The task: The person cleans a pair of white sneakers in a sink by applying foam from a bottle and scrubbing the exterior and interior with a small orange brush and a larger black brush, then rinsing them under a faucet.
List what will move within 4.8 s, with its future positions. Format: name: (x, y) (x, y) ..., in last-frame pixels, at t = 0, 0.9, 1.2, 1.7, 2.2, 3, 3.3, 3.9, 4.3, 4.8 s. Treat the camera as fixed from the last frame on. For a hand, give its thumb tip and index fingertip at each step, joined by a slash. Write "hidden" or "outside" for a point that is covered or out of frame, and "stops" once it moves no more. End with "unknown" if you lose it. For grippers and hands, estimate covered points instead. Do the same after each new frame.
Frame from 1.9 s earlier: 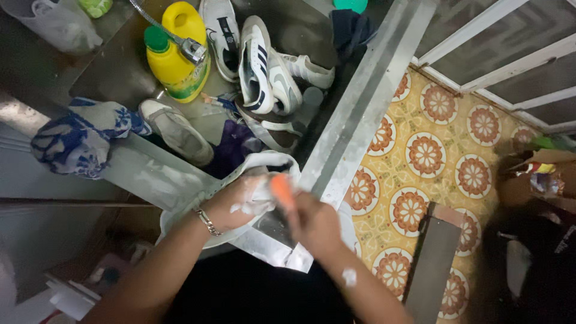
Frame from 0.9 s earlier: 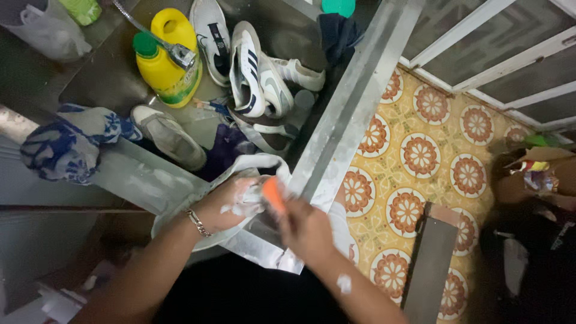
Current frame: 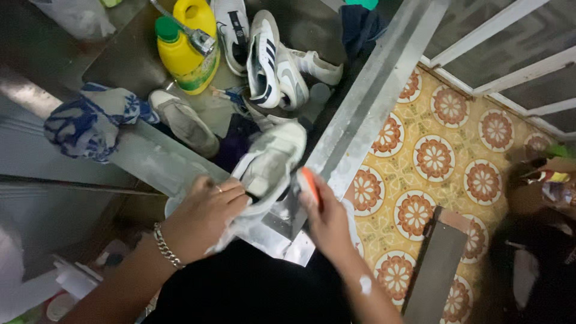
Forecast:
white sneaker with grey swoosh and light blue insole: (265, 171) (185, 176) (224, 188) (273, 190) (272, 180) (276, 190) (274, 190) (269, 193) (271, 195) (270, 198)
small orange scrub brush: (308, 187) (260, 172) (283, 194) (316, 195) (284, 224) (299, 202) (293, 203) (285, 198) (279, 211) (284, 217)
left hand: (234, 221)/(244, 208) (193, 246)/(200, 227) (238, 246)/(231, 214) (296, 242)/(281, 215) (289, 239)/(277, 220) (280, 240)/(283, 219) (282, 242)/(278, 213) (278, 237)/(277, 218) (278, 238)/(278, 215) (274, 241)/(278, 215)
right hand: (302, 193)/(310, 171) (265, 172)/(276, 171) (285, 208)/(286, 185) (327, 181)/(332, 189) (307, 198)/(308, 199) (311, 191)/(311, 198) (304, 192)/(305, 198) (299, 184)/(297, 191) (300, 184)/(298, 191) (298, 198)/(298, 200)

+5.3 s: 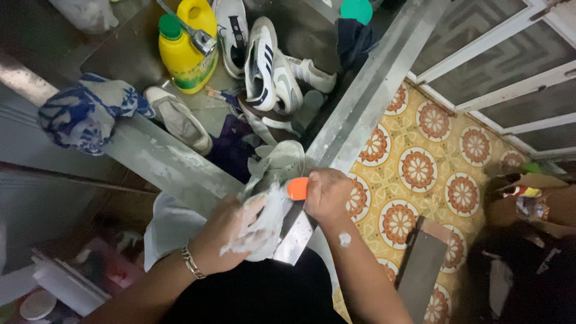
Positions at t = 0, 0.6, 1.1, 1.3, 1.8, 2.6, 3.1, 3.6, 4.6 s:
white sneaker with grey swoosh and light blue insole: (270, 198) (272, 199) (273, 191) (273, 190) (271, 200) (272, 199) (242, 182) (234, 183) (211, 115)
small orange scrub brush: (299, 188) (298, 183) (282, 215) (272, 217) (301, 191) (277, 221) (290, 182) (297, 191) (322, 115)
left hand: (272, 232)/(272, 205) (268, 234)/(269, 210) (276, 233)/(273, 217) (265, 229)/(275, 202) (265, 234)/(272, 206) (259, 239)/(268, 209) (256, 246)/(253, 238) (232, 190)/(232, 183) (179, 133)/(203, 127)
right hand: (306, 179)/(304, 187) (304, 178)/(305, 186) (301, 192)/(303, 198) (291, 201)/(290, 204) (310, 183)/(307, 188) (298, 200)/(300, 208) (257, 209)/(271, 197) (269, 206)/(270, 195) (292, 125)/(288, 129)

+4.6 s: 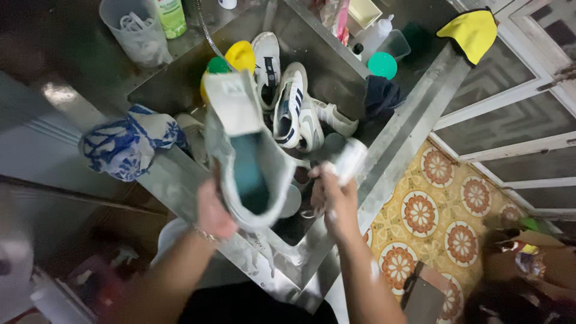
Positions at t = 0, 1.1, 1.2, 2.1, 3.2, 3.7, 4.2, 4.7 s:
white sneaker with grey swoosh and light blue insole: (248, 153) (250, 134) (251, 135) (310, 166) (321, 193) (320, 196) (315, 174) (314, 170)
small orange scrub brush: (347, 162) hidden hidden (257, 162) stops
black long-handled brush: hidden hidden hidden (318, 207) (329, 232) (318, 231) (318, 218) (328, 183)
left hand: (216, 167)/(239, 163) (211, 136)/(238, 133) (213, 134)/(239, 131) (291, 165)/(302, 165) (314, 178)/(319, 183) (314, 178)/(318, 180) (299, 169)/(310, 173) (293, 163)/(307, 165)
right hand: (324, 172)/(318, 174) (269, 201)/(265, 187) (285, 195)/(283, 187) (325, 218)/(324, 189) (332, 244)/(333, 219) (333, 244)/(339, 237) (323, 213)/(326, 199) (326, 191)/(327, 169)

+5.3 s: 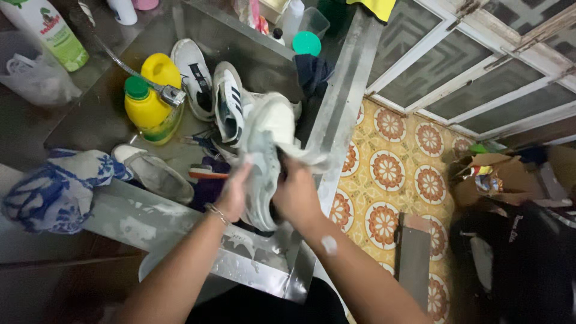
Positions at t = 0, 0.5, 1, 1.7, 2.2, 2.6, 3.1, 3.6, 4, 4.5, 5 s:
white sneaker with grey swoosh and light blue insole: (265, 157) (253, 142) (269, 158) (274, 162) (254, 148) (229, 165) (204, 219) (250, 225) (243, 266) (242, 265) (235, 269)
black long-handled brush: (281, 162) hidden hidden hidden (267, 192) (304, 159) (294, 190) (278, 238) (250, 252) (252, 256) (226, 259)
left hand: (244, 158)/(257, 154) (239, 150)/(251, 148) (250, 155)/(260, 151) (261, 157)/(272, 163) (239, 148)/(253, 149) (189, 170)/(220, 164) (163, 218)/(200, 213) (223, 205)/(245, 217) (193, 300)/(218, 228) (221, 281)/(219, 234) (223, 283)/(219, 235)
right hand: (278, 172)/(274, 156) (267, 188)/(264, 175) (270, 167)/(272, 155) (272, 156)/(283, 138) (269, 196)/(265, 181) (317, 179)/(312, 164) (252, 201)/(243, 188) (318, 240)/(293, 223) (291, 262)/(257, 240) (282, 273)/(257, 245) (265, 276)/(232, 248)

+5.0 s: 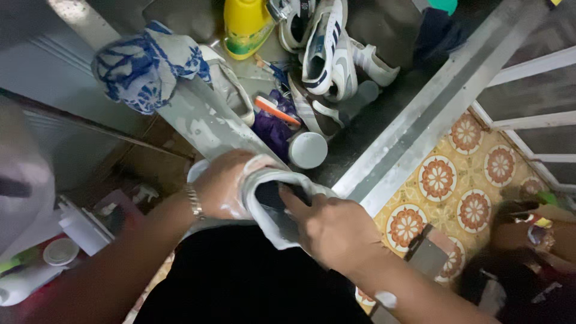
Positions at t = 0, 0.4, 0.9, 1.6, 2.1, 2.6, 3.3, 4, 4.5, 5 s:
black long-handled brush: (279, 198) (280, 203) (305, 213) (298, 211) (275, 200) (300, 209) (291, 205) (293, 205) (267, 199) (295, 206)
left hand: (270, 218)/(284, 173) (268, 218)/(282, 174) (263, 222)/(278, 174) (266, 220)/(278, 174) (269, 218)/(276, 168) (263, 219)/(275, 174) (263, 216)/(274, 171) (264, 215)/(276, 173) (262, 214)/(274, 170) (263, 214)/(270, 169)
right hand: (309, 230)/(289, 192) (317, 229)/(296, 194) (333, 240)/(317, 208) (326, 244)/(305, 204) (311, 236)/(286, 192) (329, 239)/(310, 203) (318, 234)/(298, 194) (312, 226)/(298, 198) (297, 229)/(279, 190) (314, 228)/(301, 200)

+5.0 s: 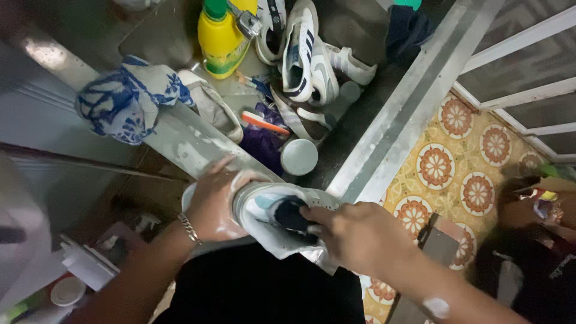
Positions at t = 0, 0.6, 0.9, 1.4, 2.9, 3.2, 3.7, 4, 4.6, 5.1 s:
white sneaker with grey swoosh and light blue insole: (284, 221) (212, 187) (225, 178) (233, 165) (283, 211) (308, 193) (317, 178) (318, 179) (317, 182) (325, 182)
black long-handled brush: (295, 216) (291, 110) (239, 95) stops
white-handled brush: (315, 118) (318, 115) (319, 114) (320, 112) (328, 145) (338, 117) (345, 115) (346, 115) (347, 117) (332, 130)
left hand: (266, 228)/(266, 184) (198, 220)/(170, 178) (203, 225)/(180, 194) (227, 144)/(197, 107) (309, 141)/(311, 123) (320, 126)/(317, 124) (314, 137)/(318, 128) (309, 147)/(318, 133) (301, 159)/(313, 142) (295, 130)/(310, 120)
right hand: (315, 236)/(300, 210) (301, 131)/(299, 104) (290, 125)/(295, 118) (328, 114)/(328, 110) (327, 170)/(349, 125) (341, 137)/(342, 119) (350, 137)/(356, 109) (346, 141)/(347, 142) (354, 141)/(354, 139) (342, 154)/(340, 156)

